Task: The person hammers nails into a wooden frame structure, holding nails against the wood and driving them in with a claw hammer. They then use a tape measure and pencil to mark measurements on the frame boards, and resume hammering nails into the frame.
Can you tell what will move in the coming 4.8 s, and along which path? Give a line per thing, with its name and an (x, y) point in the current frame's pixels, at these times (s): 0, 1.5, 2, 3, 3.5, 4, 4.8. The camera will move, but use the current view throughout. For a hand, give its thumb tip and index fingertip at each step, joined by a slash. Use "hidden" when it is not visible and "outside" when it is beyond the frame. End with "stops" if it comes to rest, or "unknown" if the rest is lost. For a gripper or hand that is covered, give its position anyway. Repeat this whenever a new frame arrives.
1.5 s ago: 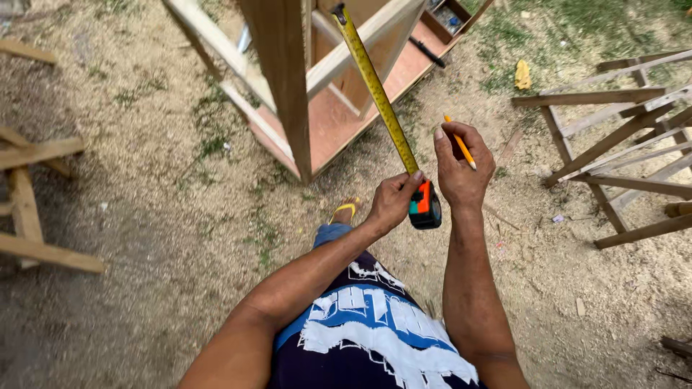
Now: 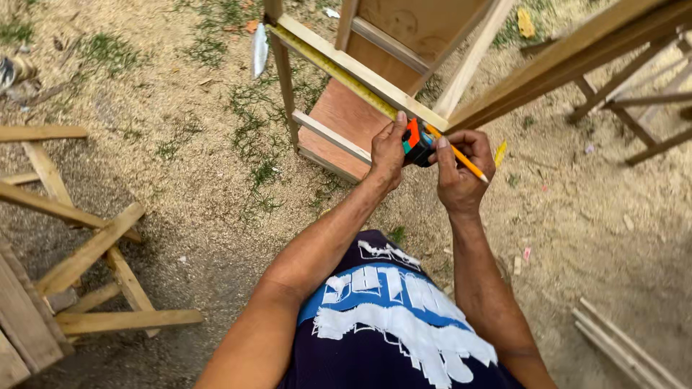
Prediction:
tape measure with yellow blade: (418, 144) (435, 142) (432, 141) stops
orange pencil: (457, 153) (462, 156) (457, 159) (455, 155) (441, 157) stops
left hand: (400, 115)/(417, 124) (440, 143)/(458, 156) (436, 150)/(449, 160) (435, 148)/(449, 161) (443, 158)/(455, 165) (437, 156)/(454, 164) (435, 155)/(449, 165)
right hand: (444, 139)/(452, 139) (452, 144)/(459, 146) (448, 149)/(453, 151) (444, 144)/(451, 146) (436, 149)/(444, 147) stops

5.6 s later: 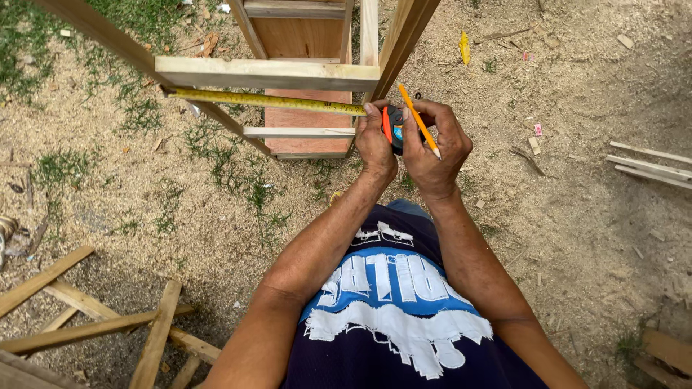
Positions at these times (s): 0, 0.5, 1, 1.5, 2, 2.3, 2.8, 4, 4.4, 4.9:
tape measure with yellow blade: (394, 129) (440, 164) (408, 211) outside outside outside outside hidden hidden hidden
orange pencil: (419, 121) (488, 160) (406, 172) (65, 371) outside outside outside hidden hidden hidden
left hand: (367, 105)/(388, 103) (400, 129)/(415, 129) (384, 172)/(399, 175) (134, 373)/(102, 338) outside outside (77, 356)/(37, 351) outside outside outside
right hand: (408, 111)/(418, 106) (473, 157)/(477, 151) (419, 186)/(414, 169) (122, 352)/(61, 361) outside outside (84, 310)/(84, 298) outside outside outside

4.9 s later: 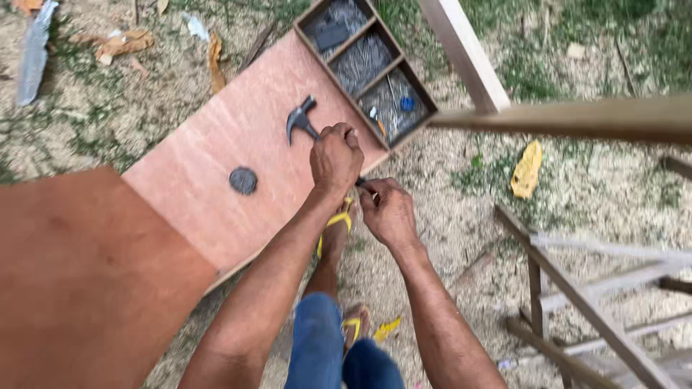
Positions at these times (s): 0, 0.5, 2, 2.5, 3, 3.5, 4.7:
black claw hammer: (313, 132) (310, 146) (310, 146) (347, 168) (389, 261) outside outside
left hand: (355, 122)/(353, 114) (353, 56)/(357, 67) (372, 60)/(382, 56) (353, 67)/(367, 47) (323, 248)/(328, 243) outside outside
right hand: (362, 186)/(363, 179) (316, 168)/(320, 155) (336, 180)/(348, 176) (344, 175)/(353, 167) (372, 273)/(386, 273) outside outside

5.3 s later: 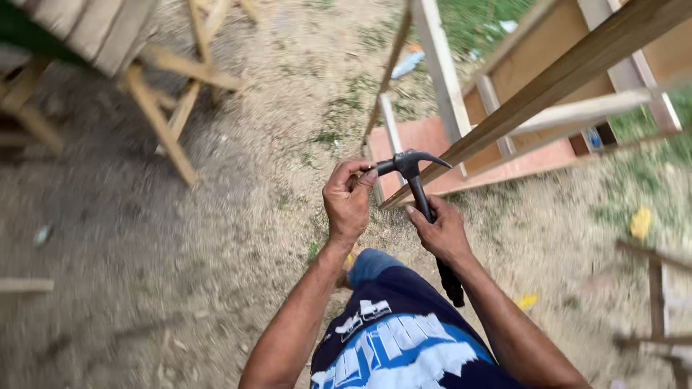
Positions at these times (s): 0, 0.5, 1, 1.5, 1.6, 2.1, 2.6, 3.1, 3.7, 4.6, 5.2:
black claw hammer: (421, 200) (394, 180) (359, 215) (364, 219) (365, 203) (362, 150) (335, 175) (354, 146) (356, 143) (371, 149) (373, 152)
small metal nail: (360, 175) (380, 97) (404, 137) (431, 151) (432, 156) (427, 151) hidden hidden (433, 150) (431, 153) hidden
left hand: (374, 172)/(370, 167) (379, 95)/(382, 90) (395, 138)/(403, 139) (414, 150)/(420, 155) (416, 148)/(424, 160) (421, 137)/(428, 151) (417, 144)/(431, 160) (419, 137)/(431, 153) (425, 137)/(434, 150) stops
right hand: (410, 211)/(417, 216) (383, 190)/(396, 184) (340, 208)/(365, 215) (346, 216)/(346, 207) (347, 198)/(344, 188) (348, 142)/(348, 127) (326, 166)/(332, 150) (344, 136)/(353, 121) (347, 134)/(357, 120) (359, 134)/(363, 121) (361, 140)/(365, 126)

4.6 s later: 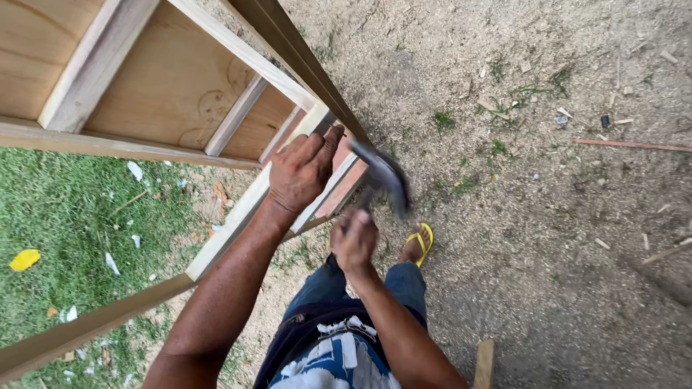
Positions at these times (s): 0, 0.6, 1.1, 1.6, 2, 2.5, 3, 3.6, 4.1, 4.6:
black claw hammer: (368, 197) (369, 193) (379, 197) (373, 196) (377, 199) (410, 224) (395, 207) (399, 221) (419, 235) (384, 197)
left hand: (329, 148)/(339, 123) (335, 145)/(340, 128) (306, 83)/(312, 99) (311, 109)/(315, 108) (309, 104)/(311, 107) (317, 101)/(319, 106) (318, 99)/(320, 103) (315, 100)/(319, 102) stops
right hand: (367, 218)/(345, 226) (368, 212)/(348, 220) (380, 212)/(356, 220) (373, 211)/(352, 217) (379, 217)/(354, 227) (407, 230)/(374, 228) (397, 222)/(365, 220) (398, 228)/(366, 221) (413, 236)/(381, 225) (378, 213)/(351, 216)

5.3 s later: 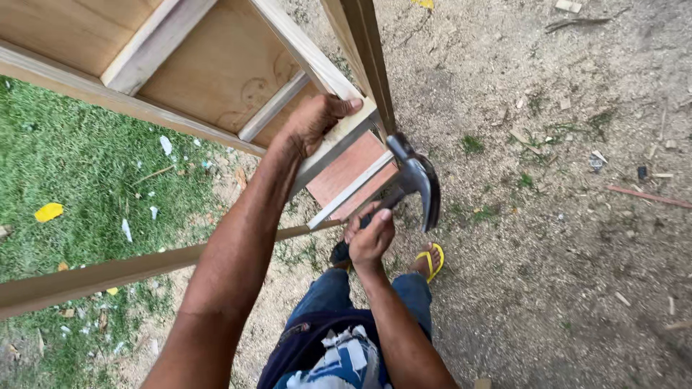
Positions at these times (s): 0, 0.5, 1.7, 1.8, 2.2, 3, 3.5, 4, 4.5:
black claw hammer: (391, 199) (389, 192) (394, 204) (392, 204) (389, 196) (406, 195) (437, 253) (389, 186) (398, 193)
right hand: (389, 210)/(363, 218) (387, 204)/(362, 211) (392, 217)/(367, 219) (389, 217)/(366, 219) (390, 217)/(365, 219) (355, 208)/(373, 207) (428, 247)/(392, 231) (402, 215)/(374, 206) (397, 212)/(366, 211)

